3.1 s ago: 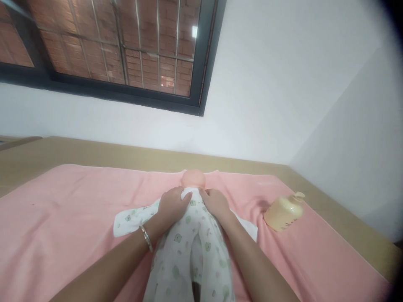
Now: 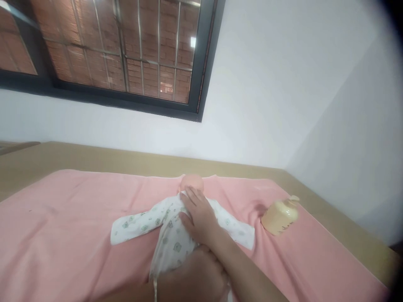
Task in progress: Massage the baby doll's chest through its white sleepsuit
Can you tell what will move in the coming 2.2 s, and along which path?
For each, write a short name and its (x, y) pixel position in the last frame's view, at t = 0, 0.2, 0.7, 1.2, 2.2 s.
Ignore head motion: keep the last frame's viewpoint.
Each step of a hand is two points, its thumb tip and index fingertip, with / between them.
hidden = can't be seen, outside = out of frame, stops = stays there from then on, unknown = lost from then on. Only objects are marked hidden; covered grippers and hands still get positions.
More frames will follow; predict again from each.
baby doll in white patterned sleepsuit: (186, 237) (187, 237) (188, 221) (274, 212) (274, 212)
right hand: (182, 214)/(179, 198) (184, 212)/(182, 196) (181, 209)/(181, 202) (355, 165)/(341, 154) (287, 181)/(280, 173)

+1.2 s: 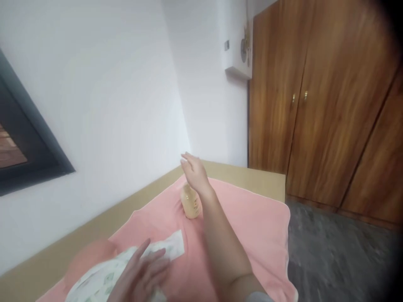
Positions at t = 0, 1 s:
left hand: (147, 257)/(148, 242) (164, 199)/(177, 198)
right hand: (183, 160)/(180, 155) (180, 183)/(176, 179)

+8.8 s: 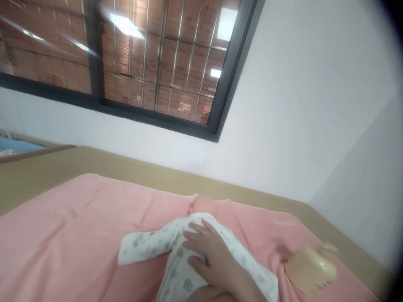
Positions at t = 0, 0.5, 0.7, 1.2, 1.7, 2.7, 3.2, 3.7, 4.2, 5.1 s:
baby doll in white patterned sleepsuit: (192, 254) (195, 255) (205, 261) (208, 259) (208, 258) (201, 257) (201, 256) (202, 258) (202, 253) (203, 264)
right hand: (194, 258)/(182, 247) (200, 243)/(189, 233) (214, 228)/(211, 237) (214, 219)/(214, 230) (216, 218)/(213, 234) (213, 219)/(212, 235) (211, 220)/(211, 233) (212, 220)/(212, 234) (212, 223)/(211, 235) (215, 219)/(214, 234)

